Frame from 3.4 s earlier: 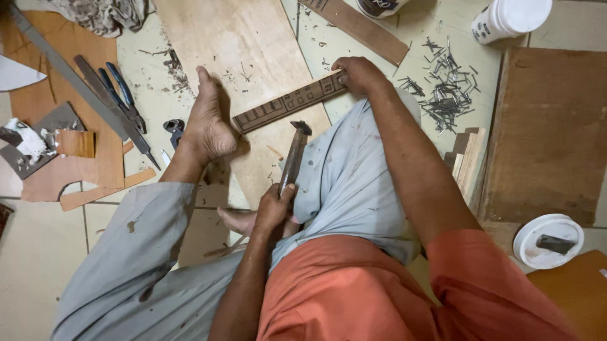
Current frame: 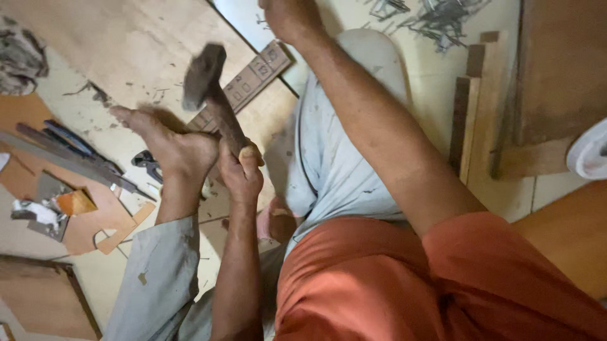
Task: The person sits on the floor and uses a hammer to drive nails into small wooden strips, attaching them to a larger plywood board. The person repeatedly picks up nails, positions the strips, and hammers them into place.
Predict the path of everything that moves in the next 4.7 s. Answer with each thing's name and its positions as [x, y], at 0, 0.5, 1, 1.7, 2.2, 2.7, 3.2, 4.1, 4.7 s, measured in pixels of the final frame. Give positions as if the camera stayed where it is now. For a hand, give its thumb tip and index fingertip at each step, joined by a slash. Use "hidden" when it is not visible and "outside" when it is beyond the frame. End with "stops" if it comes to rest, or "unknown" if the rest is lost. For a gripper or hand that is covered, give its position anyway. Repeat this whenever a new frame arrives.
hammer with wooden handle: [220, 109] [246, 99] [254, 104] [252, 97] [254, 105] [259, 134] [259, 131] [258, 130] [256, 136]
wooden strip with printed symbols on one side: [239, 90] [235, 91] [237, 92] [235, 92] [236, 91] [233, 87] [229, 85] [225, 95] [229, 100]
left hand: [248, 144]/[248, 143] [256, 132]/[248, 137] [256, 134]/[246, 137] [262, 128]/[251, 136] [255, 132]/[244, 139] [266, 160]/[270, 172] [266, 156]/[264, 162] [264, 155]/[262, 159] [267, 163]/[263, 166]
right hand: outside/[265, 2] outside/[261, 1] [259, 2]/outside [264, 2]/outside [260, 17]/[253, 4] [263, 56]/[268, 44] [255, 54]/[257, 37] [262, 70]/[262, 54] [265, 62]/[269, 53]

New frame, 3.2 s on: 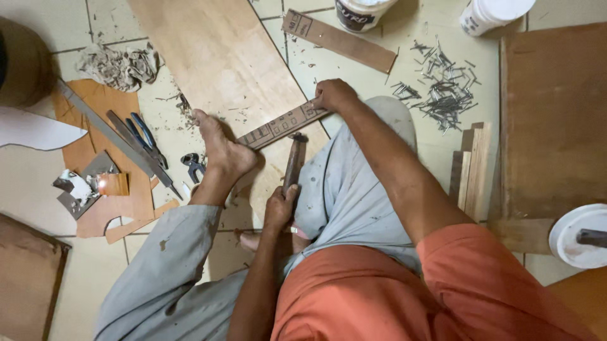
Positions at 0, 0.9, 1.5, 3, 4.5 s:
left hand: [294, 186]/[288, 194] [292, 185]/[287, 191] [292, 192]/[286, 197] [291, 194]/[282, 198] [292, 201]/[289, 206]
right hand: [311, 107]/[315, 97] [311, 119]/[314, 110] [316, 114]/[320, 110] [426, 81]/[427, 82] [315, 100]/[315, 97]

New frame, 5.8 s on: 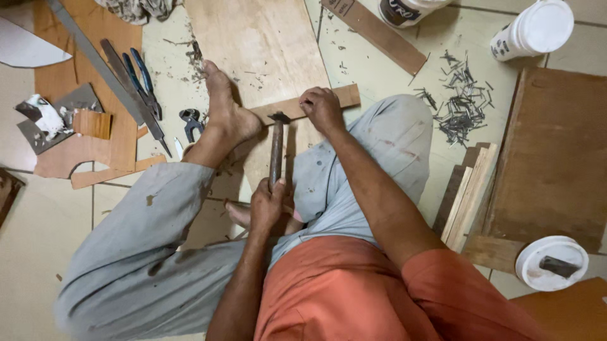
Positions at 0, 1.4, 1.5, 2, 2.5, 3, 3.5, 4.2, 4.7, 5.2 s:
hammer with wooden handle: [277, 152] [286, 134] [287, 133] [279, 134] [287, 132] [290, 135] [286, 128] [285, 128] [303, 128] [317, 121]
wooden strip with printed symbols on one side: [302, 107] [305, 106] [305, 106] [305, 107] [306, 106] [306, 107] [305, 107] [336, 98] [333, 93] [342, 93]
left hand: [281, 180]/[276, 182] [290, 166]/[283, 164] [290, 166]/[282, 162] [284, 166]/[280, 163] [290, 166]/[284, 162] [291, 164]/[284, 159] [288, 163]/[282, 158] [290, 163]/[285, 161] [302, 161]/[296, 163] [313, 153]/[306, 155]
right hand: [302, 106]/[303, 103] [303, 110]/[301, 105] [303, 111]/[301, 105] [320, 117]/[319, 90] [323, 117]/[320, 91] [323, 117]/[319, 91] [323, 115]/[319, 91] [370, 93]/[359, 81] [367, 97]/[355, 80] [365, 97]/[355, 84]

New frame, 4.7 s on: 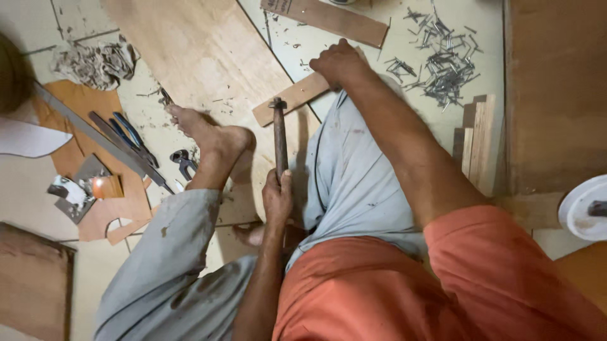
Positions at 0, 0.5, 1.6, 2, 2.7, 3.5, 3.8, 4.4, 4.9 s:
hammer with wooden handle: [280, 138] [291, 127] [270, 127] [275, 136] [276, 121] [284, 143] [286, 164] stops
left hand: [287, 171]/[284, 173] [295, 160]/[292, 163] [294, 158]/[289, 152] [296, 160]/[284, 148] [296, 155]/[289, 154] [290, 174]/[287, 176] [289, 193]/[291, 203] stops
right hand: [338, 85]/[320, 71] [335, 85]/[321, 76] [336, 83]/[330, 79] [335, 81]/[328, 78] [332, 81]/[326, 79] [316, 79]/[309, 72] [392, 91]/[396, 83] [430, 92]/[431, 85] [428, 88]/[431, 90]

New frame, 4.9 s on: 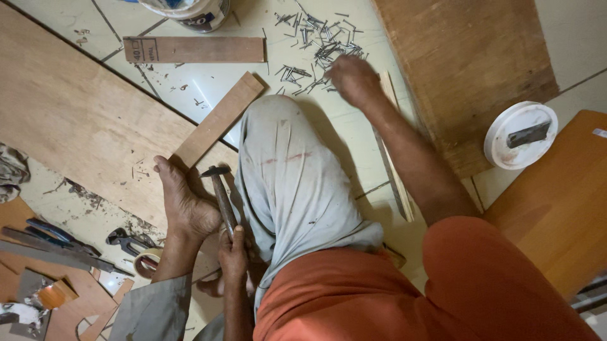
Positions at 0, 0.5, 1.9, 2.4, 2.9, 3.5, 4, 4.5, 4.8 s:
left hand: [239, 228]/[243, 235] [238, 227]/[243, 234] [239, 228]/[243, 234] [239, 227]/[244, 235] [239, 227]/[245, 233] [240, 225]/[245, 232] [241, 222]/[240, 223] [241, 225]/[247, 230] [239, 228]/[247, 232]
right hand: [329, 79]/[333, 79] [333, 86]/[331, 86] [333, 121]/[328, 115] [342, 76]/[341, 77] [342, 79]/[343, 81] [344, 74]/[339, 72] [348, 80]/[347, 75] [269, 72]/[260, 60] [181, 156]/[175, 151]

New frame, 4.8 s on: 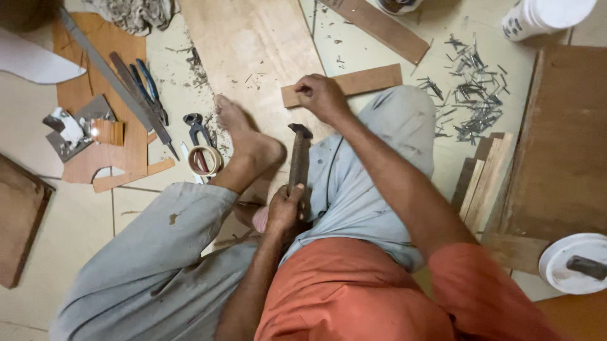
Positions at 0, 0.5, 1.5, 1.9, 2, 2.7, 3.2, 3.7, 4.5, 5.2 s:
hammer with wooden handle: [299, 161] [268, 144] [281, 124] [273, 126] [273, 128] [283, 127] [277, 126] [272, 129] [300, 118] [316, 111]
wooden strip with printed symbols on one side: [342, 85] [347, 87] [349, 88] [347, 89] [347, 89] [349, 89] [349, 89] [346, 88] [384, 74] [390, 75]
left hand: [300, 185]/[302, 193] [278, 174]/[275, 172] [285, 158]/[282, 158] [282, 161]/[278, 160] [282, 162]/[278, 161] [286, 160]/[282, 159] [283, 160]/[277, 159] [280, 162]/[278, 162] [301, 156]/[295, 154] [313, 143]/[305, 140]
right hand: [301, 96]/[300, 89] [292, 100]/[292, 95] [296, 101]/[290, 80] [293, 101]/[292, 95] [293, 101]/[293, 97] [293, 103]/[289, 78] [294, 103]/[289, 77] [347, 93]/[324, 79] [383, 88]/[358, 69] [384, 87]/[360, 70]

